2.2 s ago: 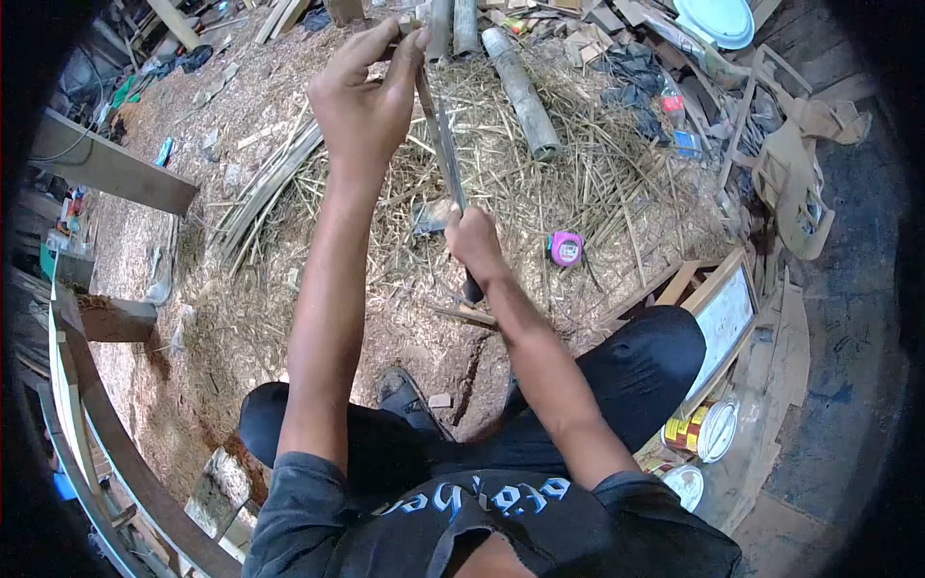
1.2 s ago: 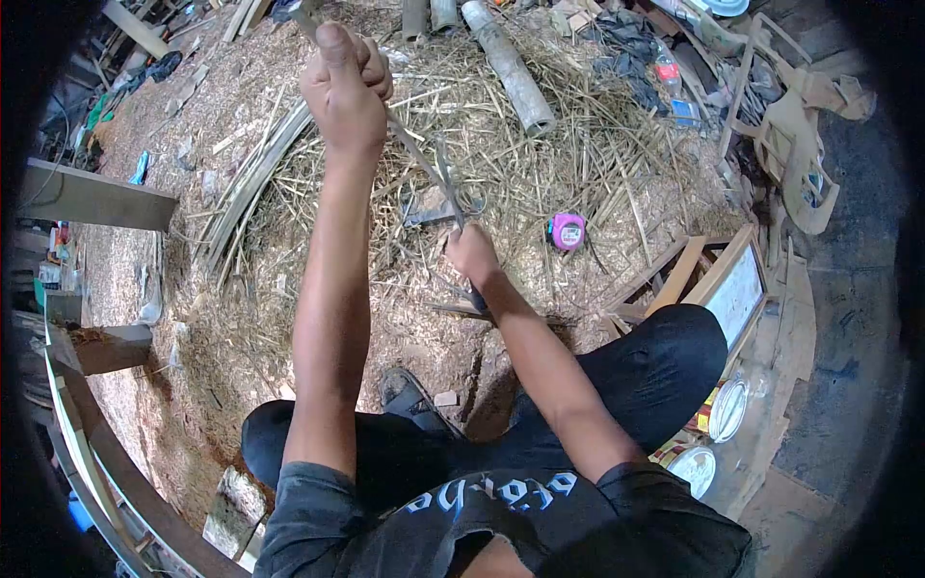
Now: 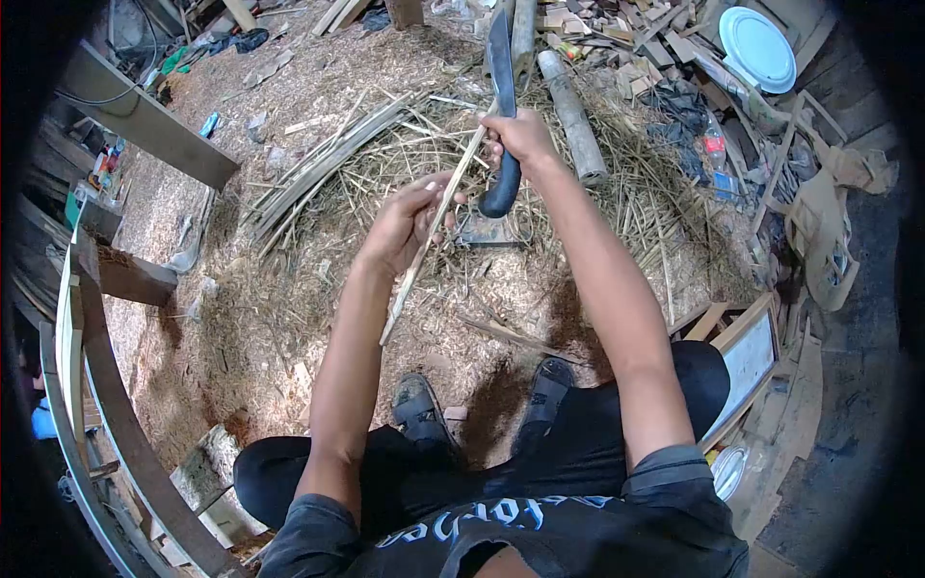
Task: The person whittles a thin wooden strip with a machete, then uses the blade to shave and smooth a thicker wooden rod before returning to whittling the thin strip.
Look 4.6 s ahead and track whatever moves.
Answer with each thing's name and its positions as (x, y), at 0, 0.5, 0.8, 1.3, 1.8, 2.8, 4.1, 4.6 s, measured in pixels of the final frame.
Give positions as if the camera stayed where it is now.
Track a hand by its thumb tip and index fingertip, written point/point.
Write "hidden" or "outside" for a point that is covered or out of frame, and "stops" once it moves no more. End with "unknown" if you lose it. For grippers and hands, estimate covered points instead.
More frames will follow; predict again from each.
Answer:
machete with a black handle: (504, 90) (499, 61) (465, 114) (470, 178) (469, 169) (482, 147) (492, 130) (568, 103)
thin pale wooden strip: (457, 176) (468, 99) (487, 94) (502, 146) (497, 144) (493, 161) stops
left hand: (436, 187)/(454, 175) (462, 113)/(479, 98) (467, 123)/(476, 132) (493, 169)/(498, 144) (486, 165)/(493, 148) (481, 184)/(488, 167) (476, 174)/(490, 155) (475, 184)/(493, 163)
right hand: (480, 117)/(490, 127) (530, 84)/(547, 90) (516, 141)/(532, 137) (539, 181)/(543, 172) (531, 185)/(537, 188) (539, 154)/(547, 159) (543, 162)/(551, 165) (570, 129)/(577, 142)

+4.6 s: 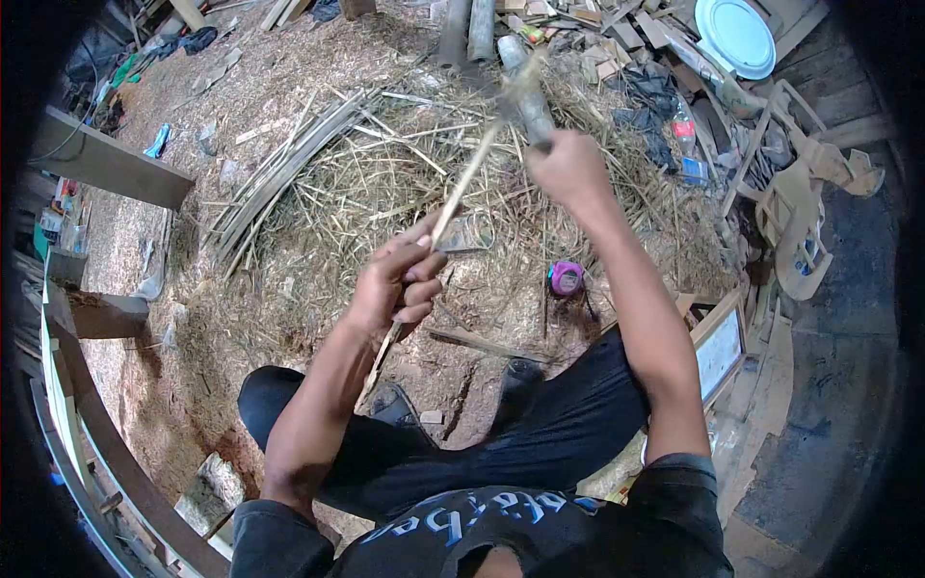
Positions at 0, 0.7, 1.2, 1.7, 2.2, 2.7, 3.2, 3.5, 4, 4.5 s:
machete with a black handle: (529, 121) (414, 220) (451, 153) (420, 210) (413, 226) (461, 149) (407, 230) (410, 228) (433, 176) (486, 127)
left hand: (426, 241)/(445, 207) (415, 222)/(435, 197) (417, 230)/(435, 194) (425, 233)/(434, 221) (426, 229)/(439, 203) (438, 236)/(450, 203) (423, 233)/(430, 204) (432, 232)/(441, 203) (432, 230)/(442, 201) (439, 246)/(455, 215)
right hand: (531, 153)/(537, 164) (490, 216)/(496, 210) (501, 196)/(504, 196) (486, 218)/(496, 217) (484, 212)/(492, 213) (513, 189)/(522, 187) (471, 236)/(477, 233) (476, 235)/(482, 232) (486, 209)/(495, 208) (528, 157)/(539, 164)

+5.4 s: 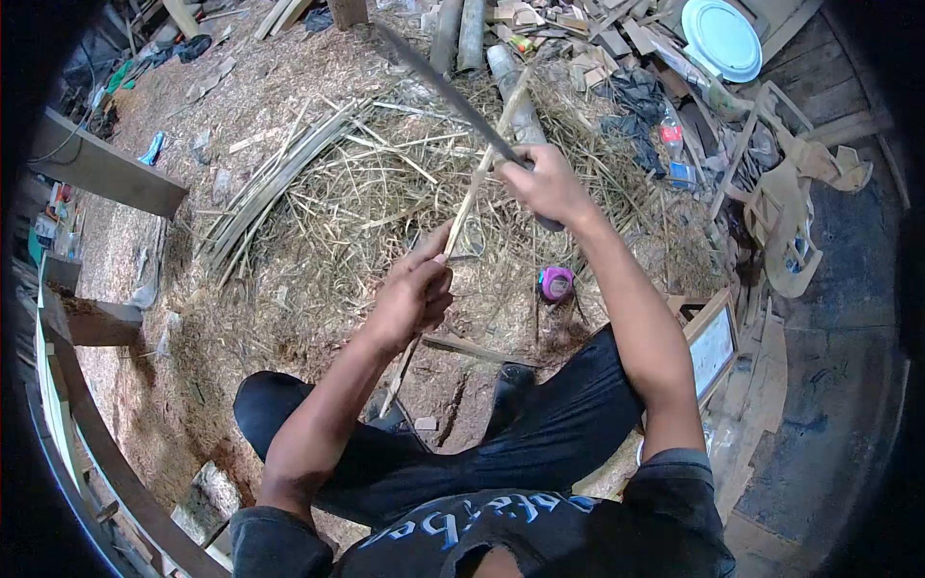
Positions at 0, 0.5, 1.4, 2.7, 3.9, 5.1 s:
machete with a black handle: (480, 124) (513, 114) (393, 224) (392, 232) (436, 169) (406, 216)
thin pale wooden strip: (455, 231) (453, 238) (411, 265) (409, 275) (415, 265) (400, 265)
left hand: (443, 259)/(453, 225) (446, 254)/(453, 219) (409, 232)/(419, 217) (406, 238)/(421, 208) (415, 253)/(434, 217) (408, 237)/(407, 238)
right hand: (498, 165)/(508, 182) (486, 159)/(489, 161) (451, 231)/(462, 227) (456, 242)/(462, 235) (486, 182)/(501, 185) (471, 212)/(473, 211)

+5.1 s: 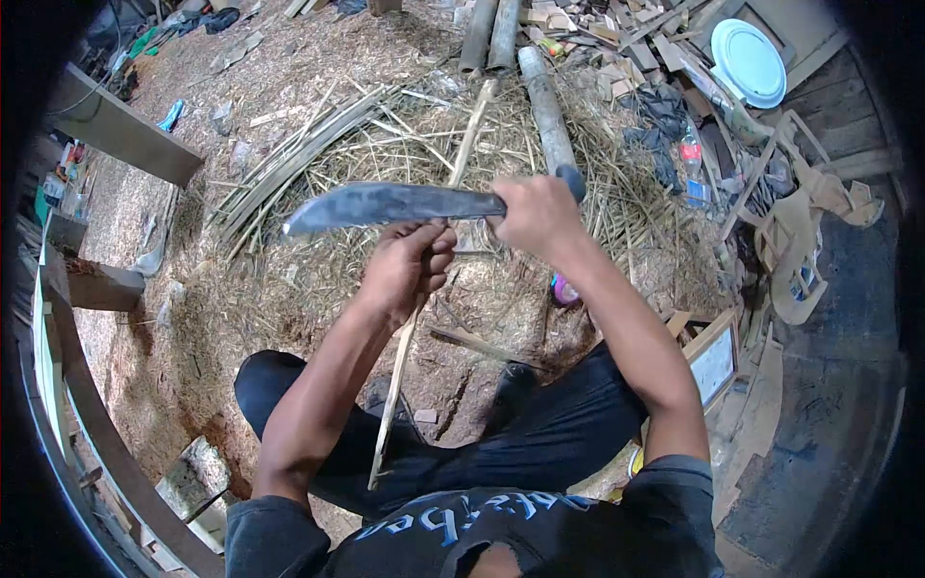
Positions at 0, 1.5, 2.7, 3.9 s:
machete with a black handle: (437, 204) (511, 129) (519, 106) (575, 143)
thin pale wooden strip: (431, 251) (446, 268) (446, 182) (430, 220)
left hand: (441, 224)/(440, 226) (460, 235)/(477, 209) (448, 198)/(459, 189) (418, 236)/(423, 231)
right hand: (502, 207)/(505, 206) (542, 169)/(550, 170) (502, 169)/(505, 170) (535, 146)/(535, 155)

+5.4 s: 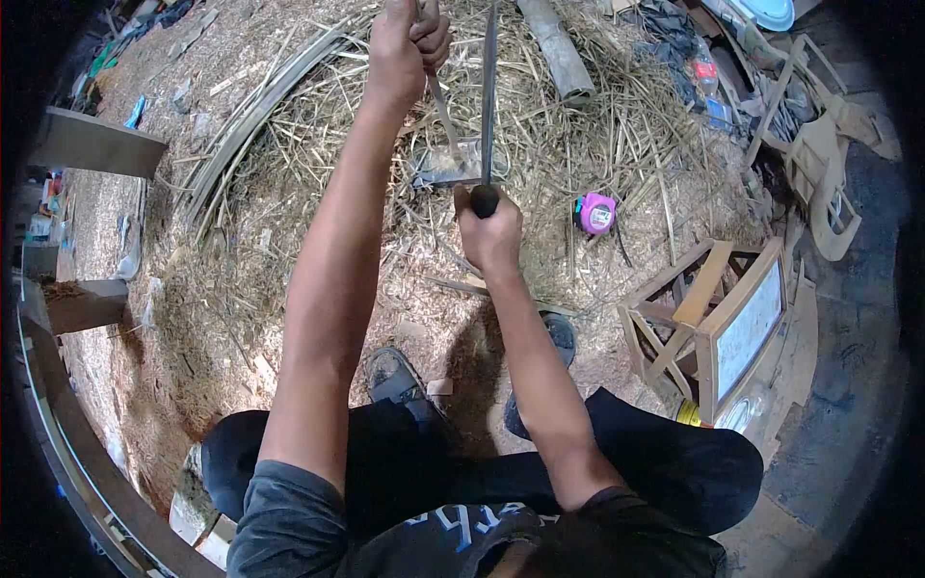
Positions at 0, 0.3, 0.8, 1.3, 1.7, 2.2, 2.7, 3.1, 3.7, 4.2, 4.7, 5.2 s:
machete with a black handle: (487, 137) (469, 180) (468, 184) (463, 189) (456, 199) (455, 197) (459, 200) (449, 186) (459, 197) (460, 183) (453, 161) (465, 136)
thin pale wooden strip: (431, 72) (434, 75) (428, 78) (418, 78) (398, 84) (399, 91) (387, 83) (394, 87) (388, 83) (388, 75) (408, 73) (419, 74)
left hand: outside/(409, 35) outside/(416, 35) outside/(406, 40) outside/(398, 49) (340, 22)/(386, 58) (340, 30)/(388, 66) (324, 27)/(375, 65) (334, 31)/(382, 72) (322, 33)/(373, 69) (324, 30)/(377, 69) (348, 28)/(398, 79) (366, 27)/(411, 82)
right hand: (458, 199)/(467, 205) (454, 218)/(464, 234) (450, 226)/(458, 240) (445, 227)/(456, 244) (433, 231)/(443, 241) (441, 237)/(447, 248) (443, 239)/(453, 246) (435, 229)/(444, 239) (446, 235)/(452, 247) (447, 223)/(454, 234) (435, 200)/(450, 219) (444, 201)/(451, 205)

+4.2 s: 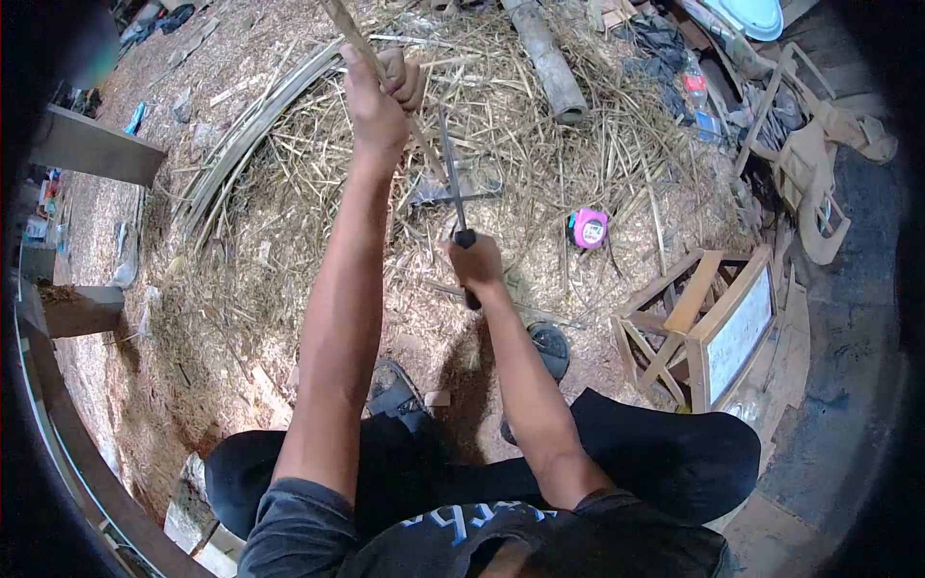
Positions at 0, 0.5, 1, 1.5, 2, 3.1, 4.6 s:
machete with a black handle: (457, 199) (451, 178) (464, 154) (454, 176) (456, 205) (453, 191) (454, 79)
thin pale wooden strip: (395, 95) (415, 95) (425, 96) (412, 100) (403, 102) (405, 93) (405, 72)
left hand: (336, 50)/(384, 89) (360, 50)/(404, 100) (378, 50)/(417, 103) (356, 49)/(400, 98) (350, 42)/(391, 83) (380, 35)/(404, 78) (395, 56)/(431, 85)
right hand: (445, 238)/(451, 248) (434, 216)/(448, 234) (443, 217)/(450, 221) (437, 231)/(443, 239) (442, 246)/(456, 258) (455, 210)/(451, 242) (419, 138)/(433, 128)

